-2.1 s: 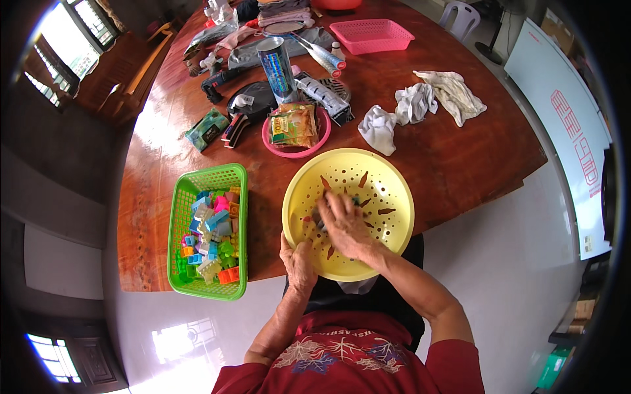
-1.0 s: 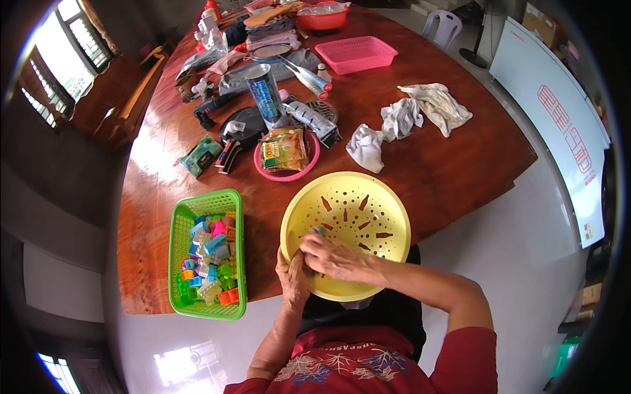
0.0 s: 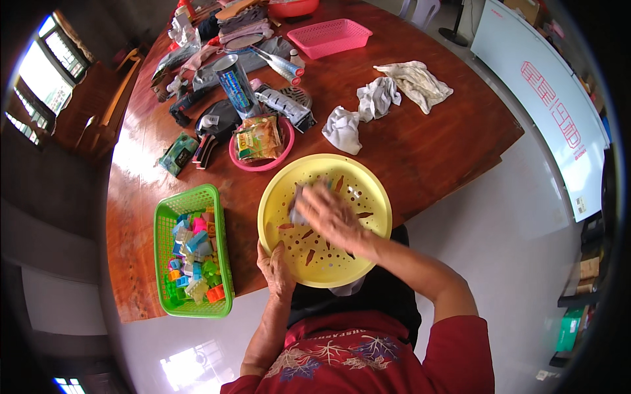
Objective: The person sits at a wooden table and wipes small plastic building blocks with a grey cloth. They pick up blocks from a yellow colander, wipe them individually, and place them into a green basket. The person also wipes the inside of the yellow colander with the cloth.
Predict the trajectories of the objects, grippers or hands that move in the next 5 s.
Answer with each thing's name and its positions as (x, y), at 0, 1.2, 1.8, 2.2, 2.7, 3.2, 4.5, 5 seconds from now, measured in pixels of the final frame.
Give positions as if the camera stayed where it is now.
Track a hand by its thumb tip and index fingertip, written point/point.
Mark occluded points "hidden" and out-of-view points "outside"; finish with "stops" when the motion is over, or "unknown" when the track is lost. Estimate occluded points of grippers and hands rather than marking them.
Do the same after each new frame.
grey wiping cloth: (304, 205) (337, 273) (312, 170) (308, 171) (330, 271) (285, 184) (307, 219) (317, 185)
left hand: (280, 243)/(273, 229) (278, 241)/(271, 231) (284, 240)/(274, 223) (278, 240)/(271, 223) (278, 233)/(268, 218) (265, 233)/(275, 216) (278, 238)/(269, 220) (284, 241)/(273, 225)
right hand: (314, 221)/(304, 207) (346, 278)/(340, 271) (317, 171)/(309, 157) (314, 172)/(301, 151) (341, 277)/(335, 254) (291, 197)/(279, 170) (303, 241)/(295, 223) (325, 202)/(317, 185)

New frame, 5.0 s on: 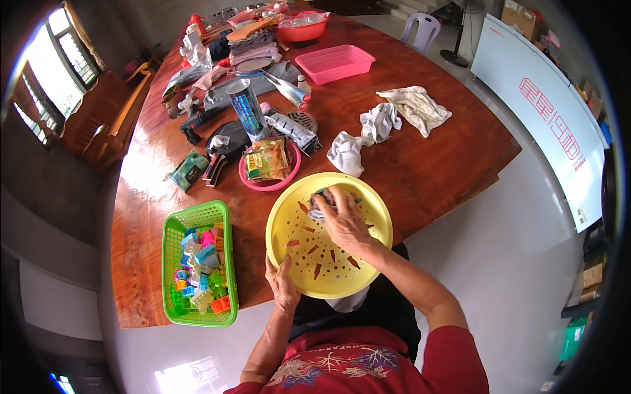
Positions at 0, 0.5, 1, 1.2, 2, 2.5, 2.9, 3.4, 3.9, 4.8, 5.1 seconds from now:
yellow plastic colander: (329, 235) (325, 231) (341, 238) (336, 238) (319, 234) (309, 199) (309, 219) (290, 217) (294, 216) (301, 221) (300, 211)
grey wiping cloth: (321, 205) (320, 271) (375, 266) (373, 265) (356, 163) (299, 251) (332, 162) (306, 253) (321, 241) (349, 224) (313, 261)
left hand: (289, 257)/(279, 242) (282, 255)/(276, 244) (320, 261)/(291, 236) (353, 290)/(354, 261) (353, 271)/(354, 252) (316, 262)/(312, 251) (317, 279)/(315, 263) (296, 273)/(283, 248) (295, 267)/(285, 246) (303, 281)/(286, 251) (289, 262)/(295, 246)
right hand: (329, 221)/(322, 205) (311, 289)/(304, 278) (372, 278)/(373, 280) (371, 274)/(372, 273) (353, 172)/(350, 150) (287, 270)/(269, 248) (335, 158)/(324, 152) (302, 253)/(298, 232) (322, 241)/(322, 224) (349, 211)/(348, 200) (309, 271)/(307, 253)

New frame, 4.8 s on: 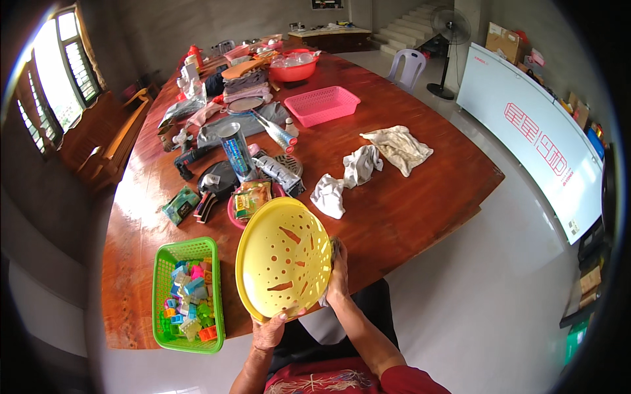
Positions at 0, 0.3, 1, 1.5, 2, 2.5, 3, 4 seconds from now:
yellow plastic colander: (284, 259) (284, 249) (308, 260) (334, 243) (330, 265) (368, 207) (353, 143) (349, 141)
grey wiping cloth: (331, 262) (294, 295) (356, 258) (363, 290) (380, 296) (397, 272) (366, 179) (375, 210)
left hand: (286, 314)/(270, 286) (273, 296)/(279, 282) (285, 306)/(296, 288) (343, 304)/(348, 283) (335, 317)/(344, 304) (298, 307)/(279, 288) (311, 324)/(293, 297) (213, 337)/(179, 333)
right hand: (331, 249)/(331, 239) (290, 305)/(288, 288) (358, 249)/(351, 244) (379, 278)/(377, 254) (369, 287)/(377, 272) (402, 244)/(407, 234) (365, 150)/(372, 149) (364, 178)/(363, 180)

